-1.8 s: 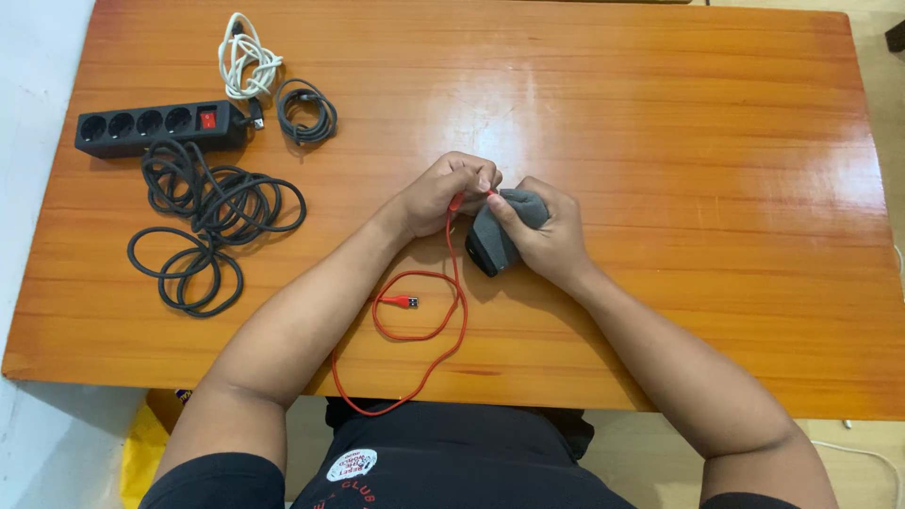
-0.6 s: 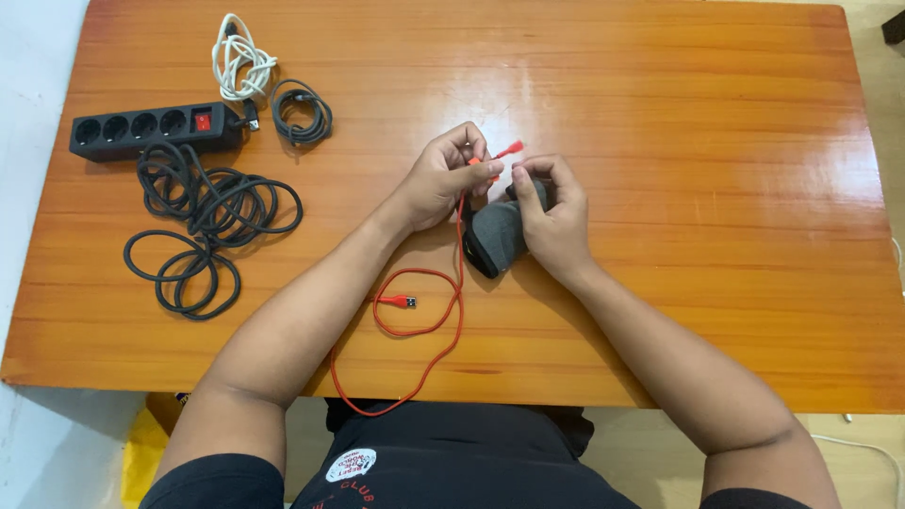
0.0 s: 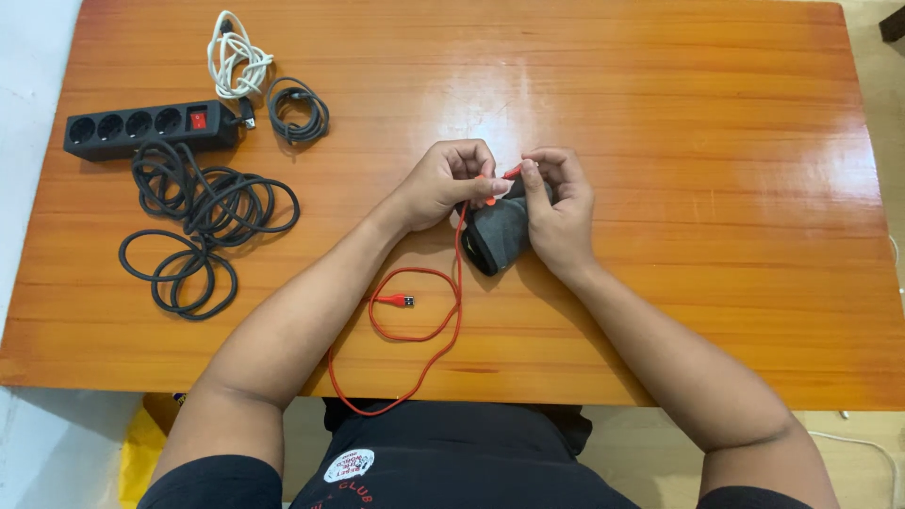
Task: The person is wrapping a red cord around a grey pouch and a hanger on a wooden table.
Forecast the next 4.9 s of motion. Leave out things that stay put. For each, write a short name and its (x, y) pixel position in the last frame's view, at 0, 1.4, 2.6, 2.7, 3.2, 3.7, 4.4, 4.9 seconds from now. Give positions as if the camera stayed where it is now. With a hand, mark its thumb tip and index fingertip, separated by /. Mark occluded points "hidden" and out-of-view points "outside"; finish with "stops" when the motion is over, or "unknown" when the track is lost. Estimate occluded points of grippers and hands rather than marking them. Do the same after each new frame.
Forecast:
red USB cord: (457, 290) (438, 289) (455, 289) (455, 289) (457, 290) (454, 266) (435, 250) (417, 272)
grey fabric pouch: (499, 230) (499, 234) (499, 234) (499, 233) (522, 213) (499, 234) stops
left hand: (504, 185)/(485, 181) (498, 185)/(496, 178) (495, 167)/(490, 159) (493, 164)/(485, 156) (492, 177)/(490, 156) (447, 120)/(440, 117) (433, 132)/(430, 133) (409, 187)/(452, 212)
right hand: (525, 165)/(527, 159) (523, 170)/(526, 180) (518, 170)/(510, 164) (525, 167)/(516, 164) (569, 140)/(578, 123) (473, 238)/(479, 224) (401, 318)/(400, 300) (450, 188)/(450, 177)

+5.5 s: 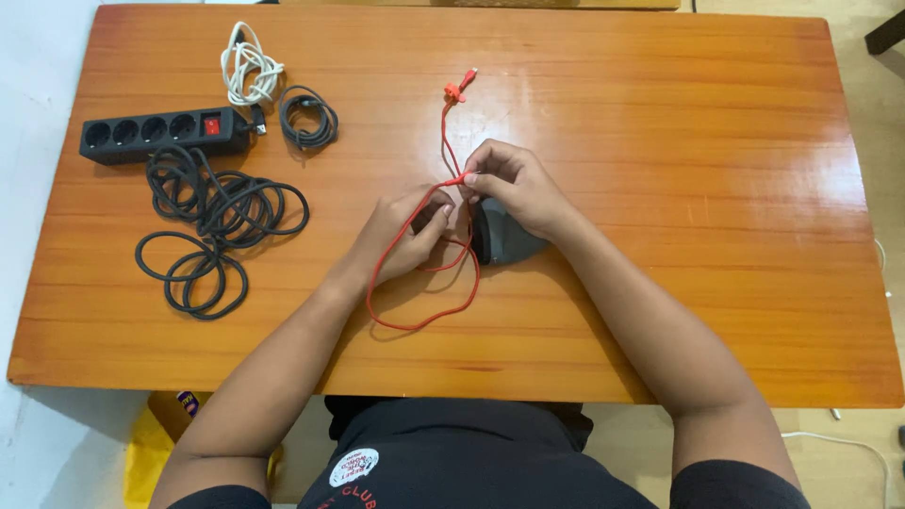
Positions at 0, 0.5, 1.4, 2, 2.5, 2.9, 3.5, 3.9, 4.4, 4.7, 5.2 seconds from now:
black plastic hanger: hidden hidden hidden hidden hidden hidden (291, 403) (309, 449) (493, 283) (510, 209) (604, 85)
left hand: (447, 212)/(448, 210) (451, 222)/(446, 219) (450, 237)/(450, 232) (415, 252)/(426, 236) (322, 457)/(314, 464) (323, 460)/(320, 462) (309, 464)/(303, 458) (160, 498)/(158, 484) (298, 295)/(318, 291) (397, 233)/(381, 229) (461, 233)/(468, 153)
right hand: (467, 179)/(469, 178) (469, 177)/(470, 177) (467, 180)/(468, 179) (467, 182)/(469, 182) (475, 181)/(476, 187) (475, 181)/(476, 185) (470, 178)/(474, 184) (470, 188)/(475, 192) (605, 263)/(522, 150) (534, 290)/(522, 176) (599, 152)/(637, 86)

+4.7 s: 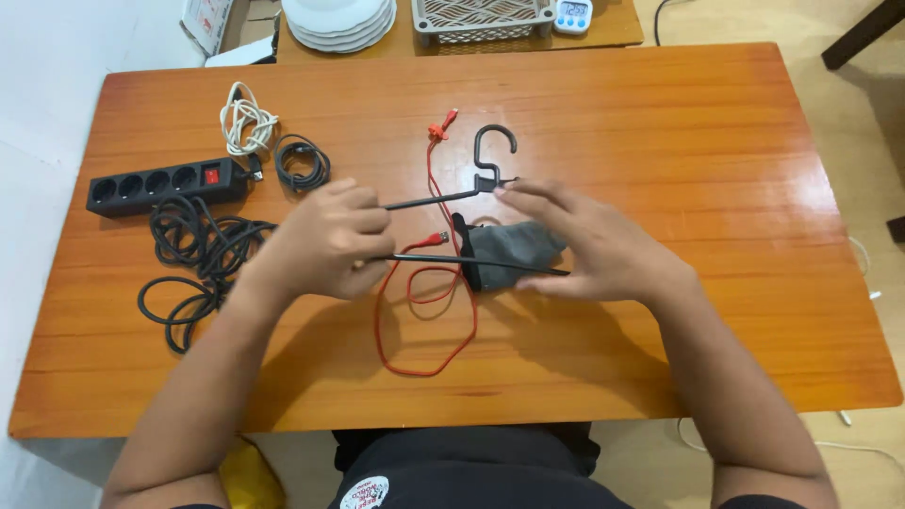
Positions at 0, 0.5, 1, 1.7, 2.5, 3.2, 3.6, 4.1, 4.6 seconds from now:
red USB cord: (431, 271) (431, 271) (422, 253) (420, 254) (452, 273) (463, 263) (422, 238) (448, 266) (446, 247)
grey fabric pouch: (509, 250) (509, 250) (509, 250) (483, 256) (552, 210) stops
black plastic hanger: (474, 223) (565, 107) (685, 76) (665, 104) stops
left hand: (384, 258)/(368, 255) (449, 254)/(448, 179) (435, 233)/(437, 206) (427, 222)/(424, 210) (462, 243)/(464, 240) (494, 214)/(479, 199) (526, 299)/(508, 316) (460, 288)/(433, 259) (447, 239)/(401, 239)
right hand: (520, 302)/(497, 195) (573, 167)/(601, 105) (667, 124)/(713, 90) (465, 260)/(461, 208) (466, 252)/(444, 220) (506, 131)/(407, 156) (595, 158)/(492, 279) (392, 319)/(448, 336) (419, 274)/(415, 277)

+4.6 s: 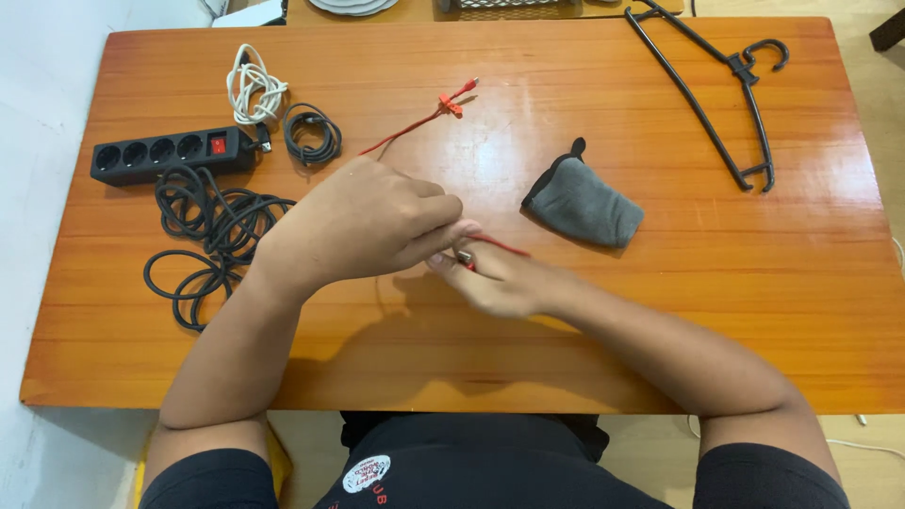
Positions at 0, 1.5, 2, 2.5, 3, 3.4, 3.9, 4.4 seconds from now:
red USB cord: (478, 240) (492, 328) (465, 268) (507, 263) (552, 316) (483, 320) (489, 272) (544, 238)
left hand: (471, 230)/(422, 227) (490, 344)/(474, 318) (433, 248)/(411, 245) (492, 295)/(479, 297) (510, 325)/(487, 346) (472, 311)/(455, 289) (462, 212)/(430, 217) (512, 250)/(479, 288)
right hand: (436, 263)/(431, 266) (456, 364)/(429, 451) (438, 240)/(388, 284) (529, 206)/(489, 116) (527, 360)/(395, 348) (413, 322)/(378, 427) (478, 184)/(423, 179) (606, 156)/(553, 68)

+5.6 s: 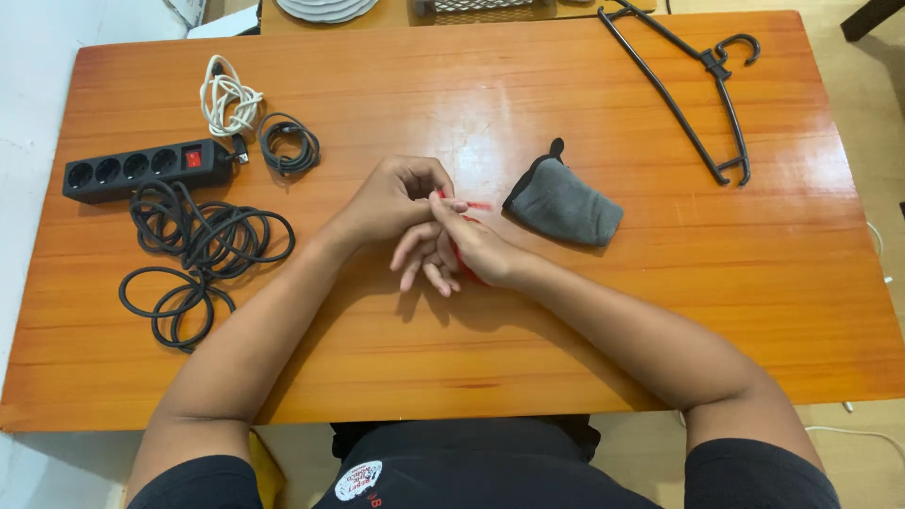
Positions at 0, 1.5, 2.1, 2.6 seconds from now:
red USB cord: (461, 247) (499, 204) (510, 205) (492, 210)
left hand: (454, 205)/(446, 203) (425, 177)/(453, 168) (498, 238)/(483, 225) (484, 209)/(468, 202)
right hand: (436, 191)/(401, 266) (459, 181)/(436, 232) (546, 126)/(468, 189) (522, 136)/(418, 154)

